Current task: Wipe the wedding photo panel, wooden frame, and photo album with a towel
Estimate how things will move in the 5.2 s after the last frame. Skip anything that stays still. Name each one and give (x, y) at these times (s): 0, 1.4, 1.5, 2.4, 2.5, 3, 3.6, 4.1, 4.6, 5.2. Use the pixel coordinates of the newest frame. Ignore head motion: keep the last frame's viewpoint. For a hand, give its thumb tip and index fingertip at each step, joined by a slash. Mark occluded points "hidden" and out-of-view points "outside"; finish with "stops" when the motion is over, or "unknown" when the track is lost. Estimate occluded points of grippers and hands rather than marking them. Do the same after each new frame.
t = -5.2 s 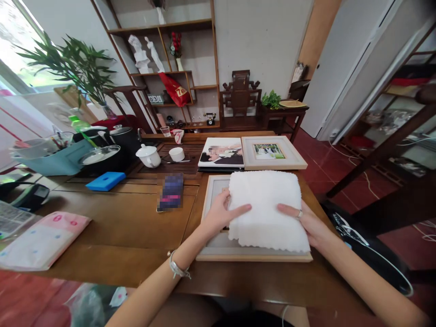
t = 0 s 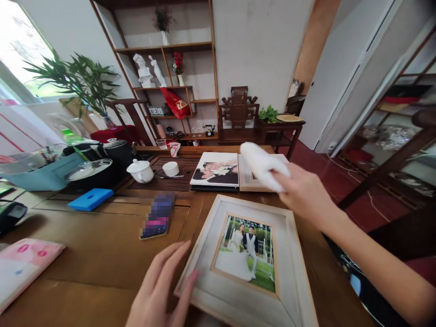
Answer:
white towel: (264, 165) (194, 261) (194, 266) (192, 249) (193, 247) (205, 255) (185, 214) (198, 222) (201, 214) (208, 219)
wooden frame with green garden wedding photo: (247, 252) (247, 302) (246, 304) (249, 258) (249, 257) (250, 250) stops
left hand: (193, 274)/(190, 247) (180, 252)/(185, 233) (180, 255)/(185, 235) (194, 219)/(198, 220) (198, 218)/(201, 219) (198, 226)/(201, 226) (175, 249)/(190, 247) (203, 243)/(211, 236) (197, 242)/(217, 226) (210, 242)/(226, 227)
right hand: (285, 184)/(267, 178) (254, 247)/(244, 224) (255, 247)/(243, 228) (293, 249)/(299, 223) (293, 252)/(302, 224) (278, 222)/(274, 205) (277, 222)/(271, 207) (277, 225)/(276, 205) (280, 228)/(274, 210) (281, 228)/(274, 212)

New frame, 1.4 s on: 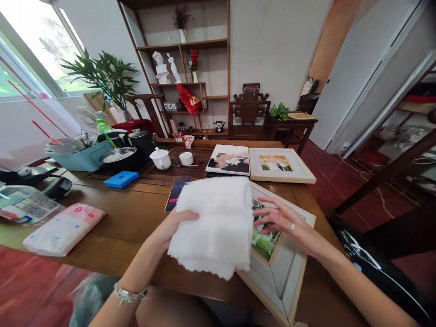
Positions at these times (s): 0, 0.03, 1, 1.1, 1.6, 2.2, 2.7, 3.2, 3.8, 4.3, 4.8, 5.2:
white towel: (215, 224) (215, 228) (209, 220) (209, 220) (221, 225) (206, 190) (213, 201) (216, 194) (222, 198) (221, 232) (227, 193) (221, 237)
wooden frame with green garden wedding photo: (262, 238) (262, 238) (259, 227) (260, 228) (260, 224) stops
left hand: (205, 215)/(205, 204) (204, 217)/(206, 206) (211, 197)/(214, 198) (214, 197)/(216, 199) (215, 202)/(216, 203) (198, 215)/(210, 216) (218, 217)/(225, 212) (213, 216)/(229, 206) (224, 217)/(238, 207) (221, 261)/(240, 249) (232, 211)/(242, 201) (227, 268)/(240, 255)
right hand: (265, 213)/(256, 200) (266, 212)/(255, 202) (298, 225)/(305, 206) (297, 229)/(307, 207) (285, 205)/(282, 191) (284, 205)/(279, 192) (284, 208)/(283, 191) (286, 211)/(281, 196) (287, 211)/(282, 197) (290, 219)/(278, 208) (287, 217)/(276, 205) (288, 216)/(275, 206)

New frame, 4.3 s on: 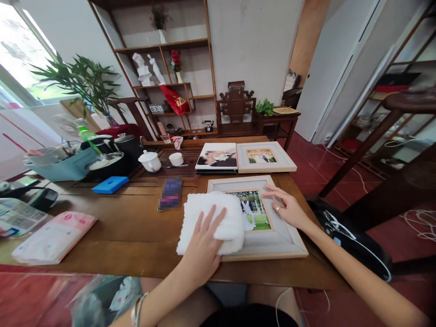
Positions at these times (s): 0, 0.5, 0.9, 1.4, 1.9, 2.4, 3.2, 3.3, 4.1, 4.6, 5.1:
white towel: (212, 223) (216, 187) (212, 227) (218, 184) (240, 236) (239, 198) (208, 201) (206, 219) (212, 215) (234, 197) (269, 246)
left hand: (213, 248)/(230, 236) (222, 203)/(231, 193) (219, 253)/(230, 241) (223, 199)/(236, 189) (251, 260)/(255, 256) (247, 217)/(253, 213) (212, 220)/(221, 216) (214, 241)/(221, 237) (226, 234)/(229, 227) (249, 214)/(250, 208) (295, 268)/(289, 250)

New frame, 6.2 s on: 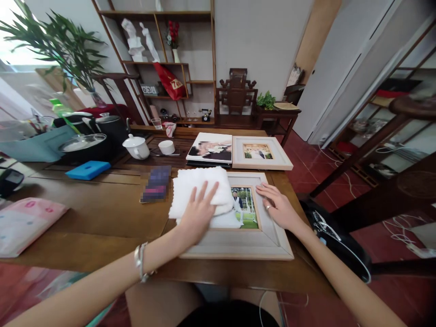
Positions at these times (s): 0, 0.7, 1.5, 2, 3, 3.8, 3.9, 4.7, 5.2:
white towel: (202, 193) (238, 176) (186, 200) (189, 201) (220, 185) (189, 220) (186, 240) (190, 219) (193, 190)
left hand: (206, 212)/(214, 210) (242, 190)/(250, 188) (194, 219)/(201, 219) (197, 223)/(202, 223) (214, 204)/(224, 208) (199, 245)/(204, 245) (200, 262)/(204, 262) (199, 247)/(205, 243) (202, 210)/(209, 202)
right hand: (264, 200)/(253, 191) (265, 207)/(252, 200) (266, 206)/(251, 200) (264, 213)/(249, 204) (269, 216)/(250, 203) (268, 215)/(250, 204) (268, 215)/(250, 204) (265, 212)/(252, 199) (267, 213)/(253, 200)

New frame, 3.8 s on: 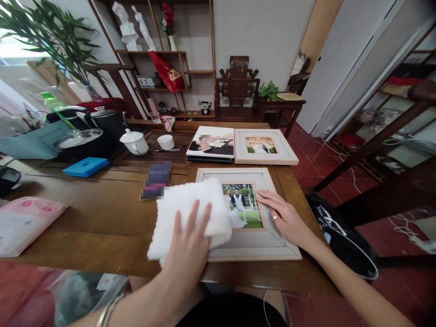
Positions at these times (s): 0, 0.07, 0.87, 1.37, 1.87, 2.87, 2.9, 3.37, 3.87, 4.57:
white towel: (191, 218) (189, 238) (192, 217) (195, 187) (195, 218) (204, 178) (204, 176) (199, 235) (202, 172) (205, 212)
left hand: (202, 244)/(207, 243) (203, 261)/(208, 260) (202, 246)/(208, 241) (205, 207)/(211, 199) (206, 247)/(211, 239) (212, 197)/(220, 186) (212, 193)/(220, 183) (213, 262)/(216, 249) (213, 188)/(218, 181) (221, 243)/(224, 229)
right hand: (273, 212)/(254, 201) (273, 212)/(254, 201) (270, 209)/(257, 196) (272, 210)/(257, 196) (271, 205)/(256, 196) (272, 208)/(257, 196) (272, 209)/(257, 196) (272, 208)/(256, 195) (270, 202)/(255, 191) (268, 201)/(254, 190)

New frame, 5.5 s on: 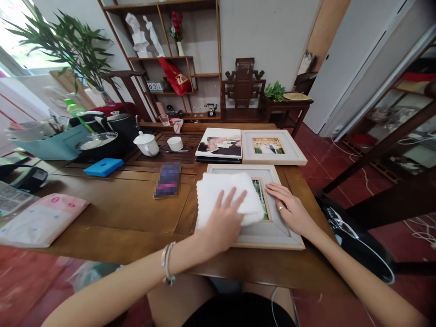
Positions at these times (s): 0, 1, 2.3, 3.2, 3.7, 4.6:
white towel: (228, 200) (233, 210) (247, 165) (210, 235) (205, 176) (202, 219)
left hand: (240, 225)/(246, 217) (248, 228)/(248, 220) (243, 182)/(254, 182) (218, 261)/(228, 253) (210, 194)/(219, 189) (213, 245)/(216, 238)

